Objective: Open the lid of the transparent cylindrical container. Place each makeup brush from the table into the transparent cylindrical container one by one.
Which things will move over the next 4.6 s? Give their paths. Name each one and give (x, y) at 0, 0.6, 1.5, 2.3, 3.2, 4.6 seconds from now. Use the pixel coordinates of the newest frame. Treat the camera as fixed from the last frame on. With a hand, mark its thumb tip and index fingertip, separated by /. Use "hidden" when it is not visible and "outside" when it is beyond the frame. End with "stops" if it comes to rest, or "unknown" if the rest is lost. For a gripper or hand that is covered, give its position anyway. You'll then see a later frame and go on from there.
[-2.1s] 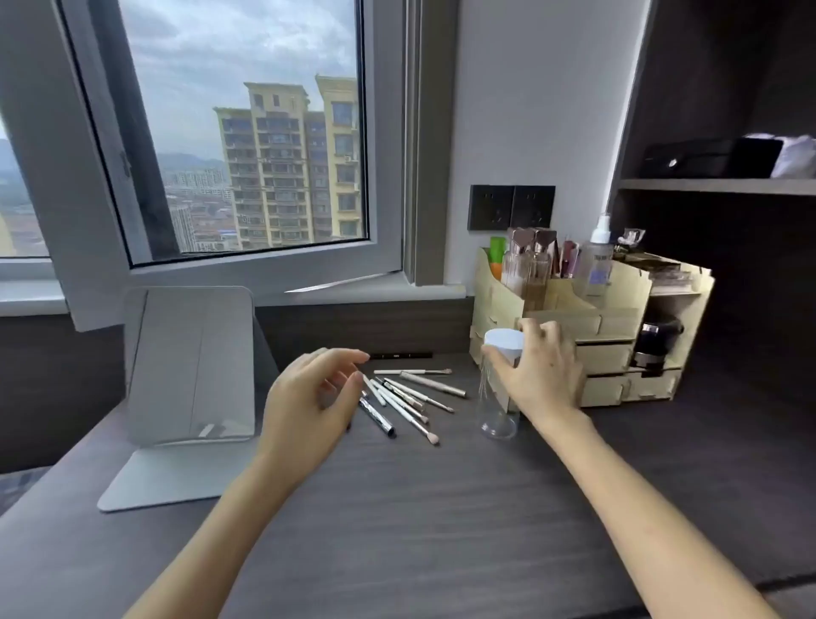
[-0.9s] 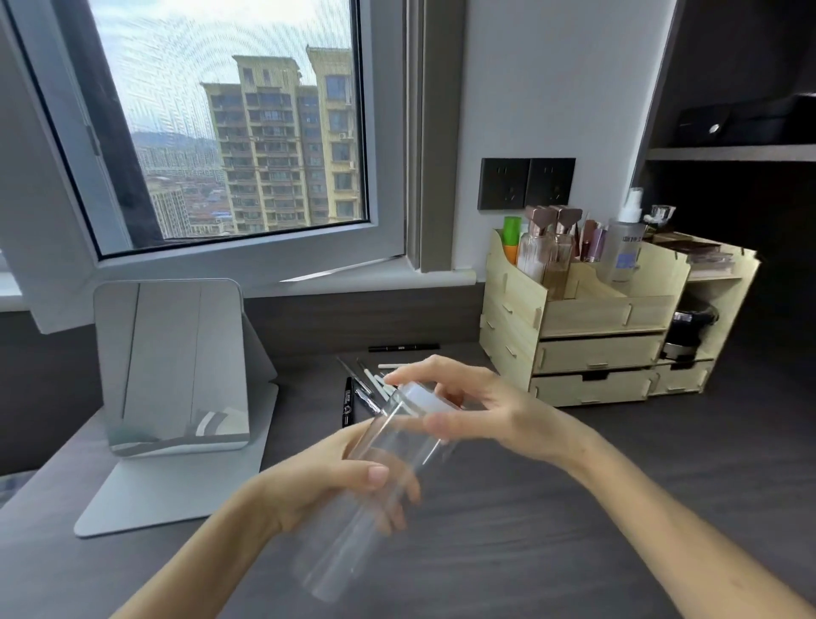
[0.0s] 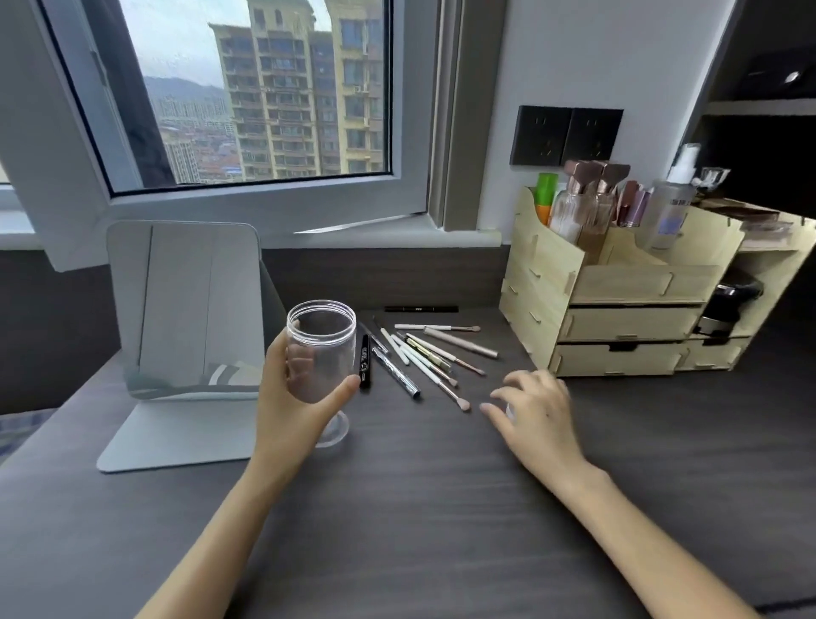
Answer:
white brush with fluffy pink tip: (432, 374) (461, 338) (335, 392) (346, 395) stops
slim white makeup brush: (426, 361) (426, 361) (426, 361) (417, 358) (348, 376) hidden
slim white makeup brush: (445, 354) (445, 354) (445, 354) (445, 354) (445, 354) (416, 336)
left hand: (364, 381)/(310, 329) (345, 392)/(309, 330) (345, 404)/(315, 338) (346, 403)/(321, 336) (343, 401)/(325, 337) (337, 404)/(317, 340)
right hand: (485, 413)/(497, 403) (508, 342)/(501, 345) (377, 373)/(383, 372) (438, 371)/(452, 377) (389, 368)/(399, 371) (477, 331)/(474, 342)

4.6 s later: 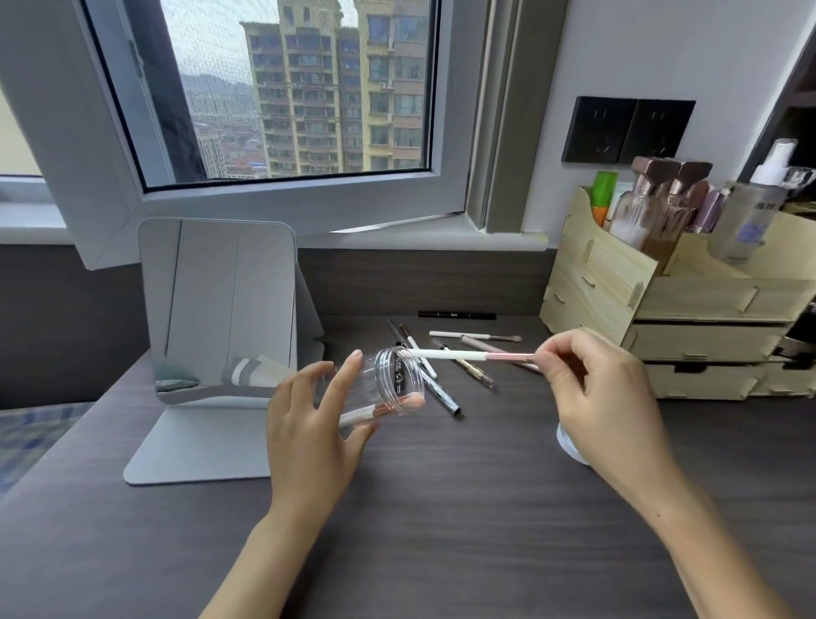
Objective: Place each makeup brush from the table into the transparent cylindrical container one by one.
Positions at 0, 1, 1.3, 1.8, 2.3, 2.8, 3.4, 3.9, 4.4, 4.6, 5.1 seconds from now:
transparent cylindrical container: (367, 391) (370, 389) (370, 390) (358, 383) (368, 391) (346, 375) (353, 375) (360, 385) (365, 386) (365, 383) (359, 382)
white brush with small brown tip: (476, 336) (476, 336) (471, 335) (487, 291) (385, 394) hidden hidden hidden hidden hidden hidden
white brush with rose-gold ferrule: (418, 350) (418, 350) (418, 350) (418, 350) (418, 350) (418, 350) (492, 278) (424, 367) hidden hidden hidden
pale pink makeup pencil: (495, 350) (495, 350) (495, 350) (495, 350) (495, 350) (495, 350) (495, 350) (495, 350) (495, 350) (484, 366) (474, 334)
left hand: (373, 420)/(355, 351) (378, 407)/(355, 347) (378, 411)/(358, 348) (369, 405)/(342, 345) (380, 408)/(350, 348) (359, 401)/(327, 340) (367, 400)/(335, 340) (381, 406)/(347, 343) stops
right hand: (538, 351)/(536, 363) (529, 332)/(520, 335) (524, 339)/(518, 335) (546, 291)/(535, 302) (434, 369)/(434, 376) (439, 358)/(432, 348) (456, 292)/(452, 303) (396, 371)/(402, 375) (502, 362)/(492, 358) (507, 370)/(512, 368) (508, 334)/(493, 333)

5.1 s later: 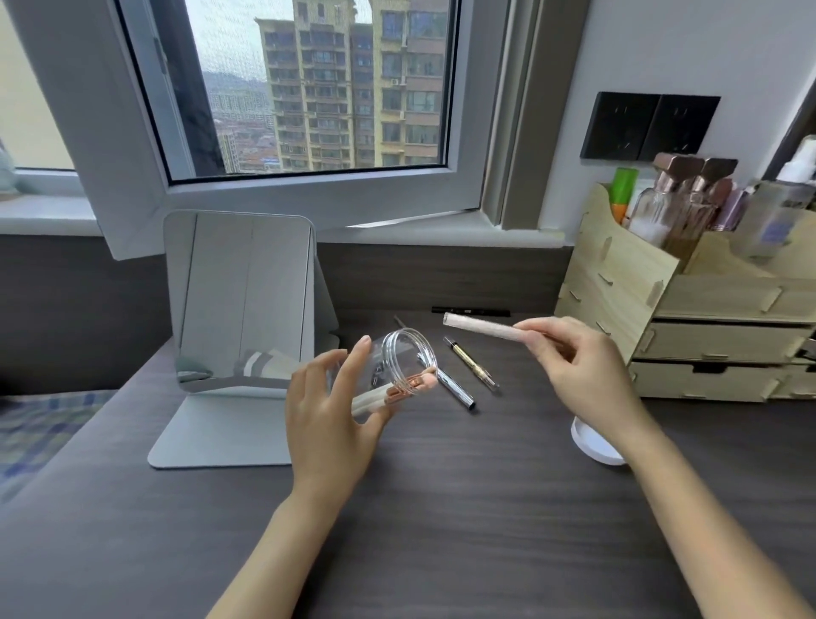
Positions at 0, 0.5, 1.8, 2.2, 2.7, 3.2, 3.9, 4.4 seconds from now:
transparent cylindrical container: (376, 374) (384, 384) (386, 377) (361, 365) (346, 357) (356, 360) (366, 372) (367, 368)
pale pink makeup pencil: (491, 329) (410, 384) (398, 383) (379, 365) (364, 350) (364, 360) hidden hidden
silver makeup pen: (453, 387) hidden (391, 395) (357, 392) (340, 386) (351, 391) hidden hidden
thick black makeup pen: hidden hidden hidden hidden hidden (466, 305) (370, 380) (361, 382)
left hand: (391, 401)/(366, 338) (395, 403)/(377, 341) (399, 395)/(369, 338) (377, 392)/(340, 328) (370, 378)/(319, 322) (376, 386)/(334, 326) (384, 392)/(353, 334) (376, 395)/(346, 334)
right hand: (525, 330)/(510, 328) (421, 373)/(435, 366) (415, 381)/(427, 381) (460, 345)/(443, 356) (372, 366)/(388, 353) (446, 323)/(506, 237) (402, 361)/(399, 361) (472, 366)/(486, 366)

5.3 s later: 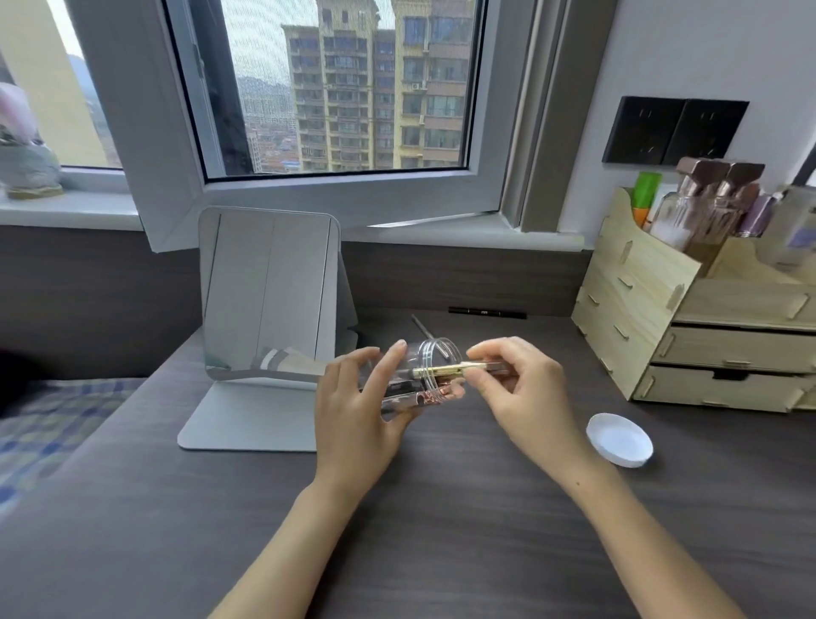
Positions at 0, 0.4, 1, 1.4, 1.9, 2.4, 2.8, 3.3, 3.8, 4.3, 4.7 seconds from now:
transparent cylindrical container: (405, 378) (406, 378) (360, 344) (364, 348) (405, 373) (411, 378) (392, 362) (388, 360) (393, 366) (403, 376) (394, 371)
gold makeup pencil: (456, 369) (411, 374) (357, 352) hidden hidden hidden hidden hidden hidden hidden hidden
thin silver makeup pencil: (422, 328) (422, 328) (422, 328) (416, 299) hidden (364, 378) hidden hidden hidden hidden hidden
slim black makeup pencil: (487, 311) (487, 311) (487, 311) (487, 311) (487, 311) (487, 311) (487, 311) (474, 315) (501, 292) (451, 347) (405, 375)
left hand: (420, 402)/(398, 338) (418, 401)/(396, 338) (384, 372)/(330, 317) (387, 375)/(339, 318) (419, 393)/(391, 332) (427, 400)/(400, 335) (401, 390)/(372, 326) (395, 389)/(367, 327) (404, 394)/(373, 333) (418, 406)/(388, 335) (414, 400)/(382, 333)
right hand: (465, 368)/(465, 359) (440, 363)/(432, 351) (438, 347)/(454, 342) (477, 325)/(468, 332) (487, 359)/(500, 356) (451, 373)/(442, 384) (509, 328)/(507, 313) (506, 319)/(508, 316) (538, 292)/(546, 304) (462, 318)/(464, 333) (418, 363)/(419, 349)

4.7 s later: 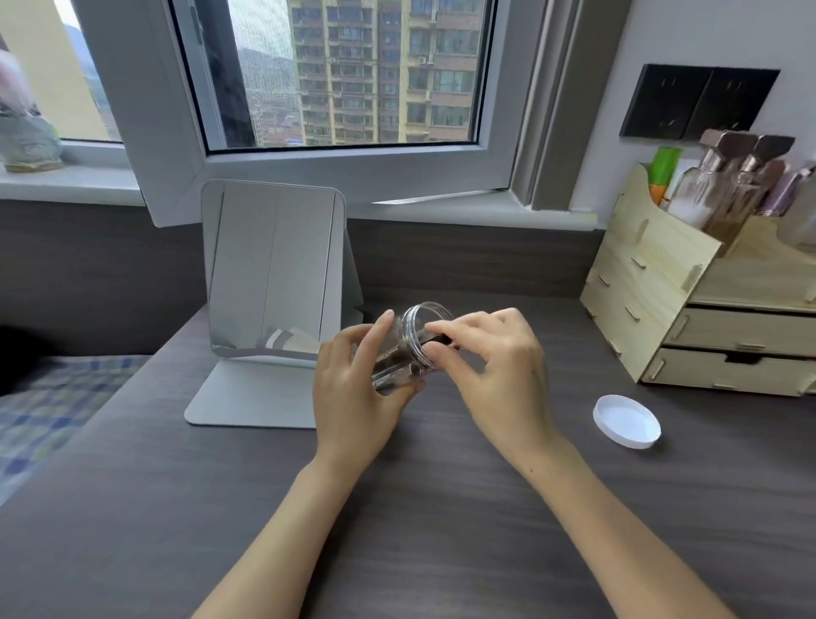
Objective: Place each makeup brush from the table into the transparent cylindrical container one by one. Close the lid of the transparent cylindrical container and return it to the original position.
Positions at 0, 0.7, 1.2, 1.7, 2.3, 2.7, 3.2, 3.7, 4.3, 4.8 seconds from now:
transparent cylindrical container: (400, 350) (410, 354) (428, 372) (465, 419) (468, 430) (467, 423) (494, 379) outside outside outside
white round lid: (626, 421) (624, 418) (517, 407) (541, 359) (558, 377) (546, 361) (551, 291) outside outside outside
slim black makeup pencil: (414, 351) (418, 363) (441, 385) hidden hidden hidden hidden hidden hidden hidden
left hand: (420, 379)/(389, 311) (422, 387)/(394, 316) (441, 400)/(417, 336) (495, 446)/(485, 366) (503, 447)/(486, 370) (504, 443)/(487, 364) (547, 379)/(484, 331) (561, 265)/(536, 231) (532, 240)/(520, 214) (536, 246)/(526, 218)
right hand: (426, 341)/(427, 327) (590, 424)/(634, 377) (475, 431)/(503, 336) (505, 392)/(495, 298) (508, 311)/(465, 320) (503, 345)/(470, 304) (487, 295)/(510, 233) outside outside (797, 171)/outside

